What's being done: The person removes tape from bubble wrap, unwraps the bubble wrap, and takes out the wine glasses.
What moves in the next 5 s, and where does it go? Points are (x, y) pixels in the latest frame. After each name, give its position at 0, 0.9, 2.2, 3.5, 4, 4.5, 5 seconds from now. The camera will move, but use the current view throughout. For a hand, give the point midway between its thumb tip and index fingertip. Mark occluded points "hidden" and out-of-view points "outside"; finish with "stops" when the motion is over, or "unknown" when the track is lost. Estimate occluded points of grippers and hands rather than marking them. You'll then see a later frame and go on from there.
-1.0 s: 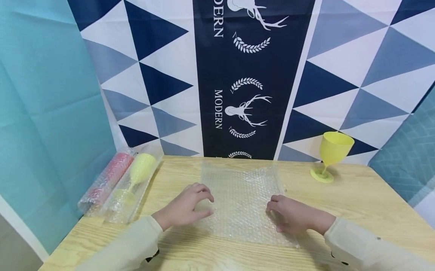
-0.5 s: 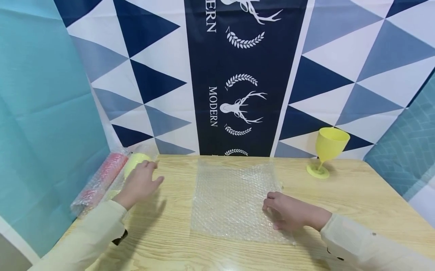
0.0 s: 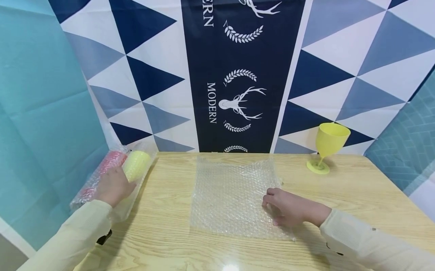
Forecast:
yellow plastic wine glass: (133, 172) (137, 173) (163, 181) (164, 180) (170, 179) (191, 162) (219, 160)
clear bubble wrap sheet: (133, 180) (137, 183) (160, 195) (158, 193) (164, 194) (187, 178) (217, 175)
left hand: (135, 176) (138, 181) (164, 190) (167, 186) (175, 183) (196, 166) (226, 164)

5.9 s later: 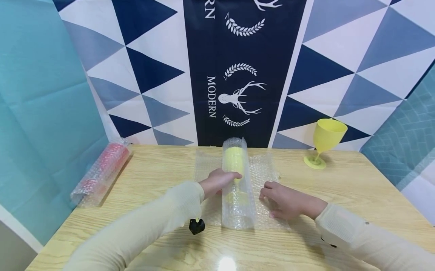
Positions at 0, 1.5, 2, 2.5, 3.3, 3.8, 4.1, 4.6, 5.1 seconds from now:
right hand: (272, 207) (274, 207) (271, 200) (264, 179) (243, 161) (242, 159) (244, 157) (247, 157) (249, 157)

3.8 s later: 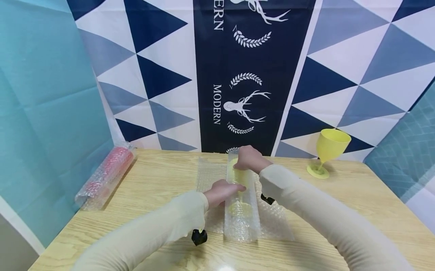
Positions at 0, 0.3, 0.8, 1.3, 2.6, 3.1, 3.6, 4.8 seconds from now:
clear bubble wrap sheet: (241, 196) (241, 197) (240, 197) (241, 197) (241, 196) (244, 197) (250, 197) (253, 198)
right hand: (245, 166) (248, 164) (251, 164) (253, 164) (262, 163) (266, 163) (282, 170) (276, 172)

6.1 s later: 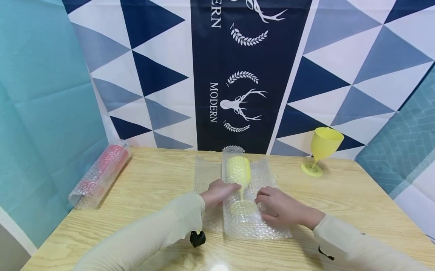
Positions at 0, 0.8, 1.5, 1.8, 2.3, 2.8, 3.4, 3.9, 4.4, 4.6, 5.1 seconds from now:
clear bubble wrap sheet: (249, 196) (249, 196) (249, 195) (248, 195) (246, 195) (243, 196) (239, 195) (237, 195) stops
left hand: (240, 187) (236, 182) (246, 181) (244, 182) (245, 182) (237, 183) (219, 187) (209, 189) (201, 191) (201, 196) (215, 203)

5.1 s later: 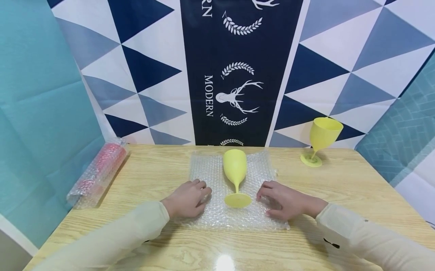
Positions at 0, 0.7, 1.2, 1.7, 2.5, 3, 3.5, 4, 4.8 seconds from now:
left hand: (213, 199) (209, 204) stops
right hand: (269, 207) (268, 206) (267, 206) (269, 206) (271, 200) (266, 191) (256, 175) (252, 164) (243, 157)

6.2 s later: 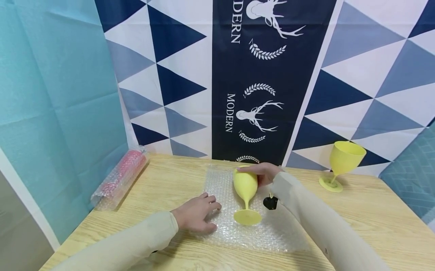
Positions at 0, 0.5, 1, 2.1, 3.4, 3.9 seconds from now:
yellow plastic wine glass: (246, 190) (249, 187) (257, 185) (291, 176) (365, 183) (377, 188)
right hand: (248, 174) (254, 171) (264, 166) (296, 155) (382, 159) (396, 167)

